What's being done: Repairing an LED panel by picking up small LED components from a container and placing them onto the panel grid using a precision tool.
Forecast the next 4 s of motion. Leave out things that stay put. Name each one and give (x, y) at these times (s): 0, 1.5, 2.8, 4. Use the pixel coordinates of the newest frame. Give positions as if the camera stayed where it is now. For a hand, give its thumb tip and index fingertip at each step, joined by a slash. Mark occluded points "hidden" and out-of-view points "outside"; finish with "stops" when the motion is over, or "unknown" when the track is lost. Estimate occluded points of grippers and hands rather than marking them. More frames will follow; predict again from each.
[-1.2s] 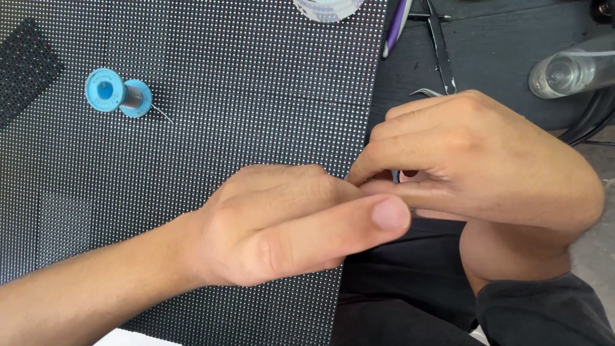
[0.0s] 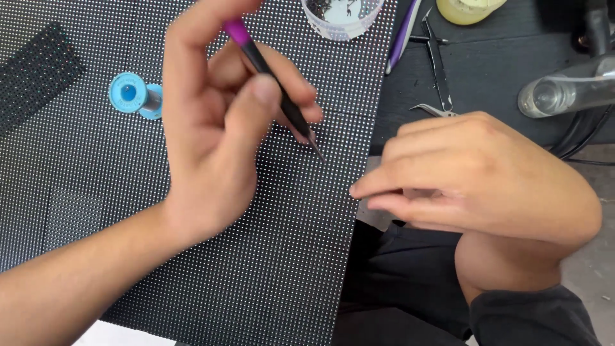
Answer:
black precision screwdriver with magenta cap: (273, 86) (258, 87) outside outside
clear plastic cup of small black parts: (341, 12) (341, 12) (354, 8) (359, 15)
left hand: (267, 80)/(251, 10) (257, 61)/outside outside outside/(326, 10)
right hand: (371, 199)/(363, 197) (383, 39)/outside (367, 47)/(377, 30) (363, 50)/(375, 37)

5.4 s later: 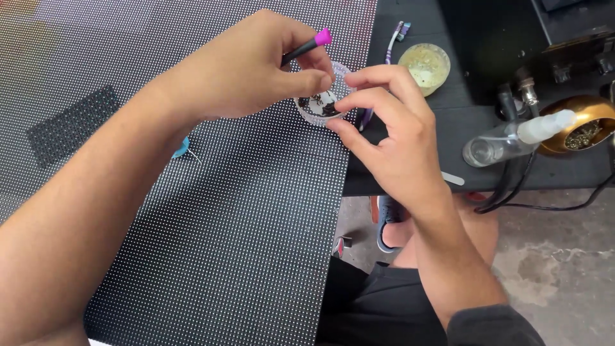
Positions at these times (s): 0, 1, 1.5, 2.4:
left hand: (323, 84)/(324, 90) (321, 88)/(335, 75) (317, 91)/(333, 74) (321, 97)/(335, 77)
right hand: (330, 116)/(338, 108) (332, 105)/(336, 94) stops

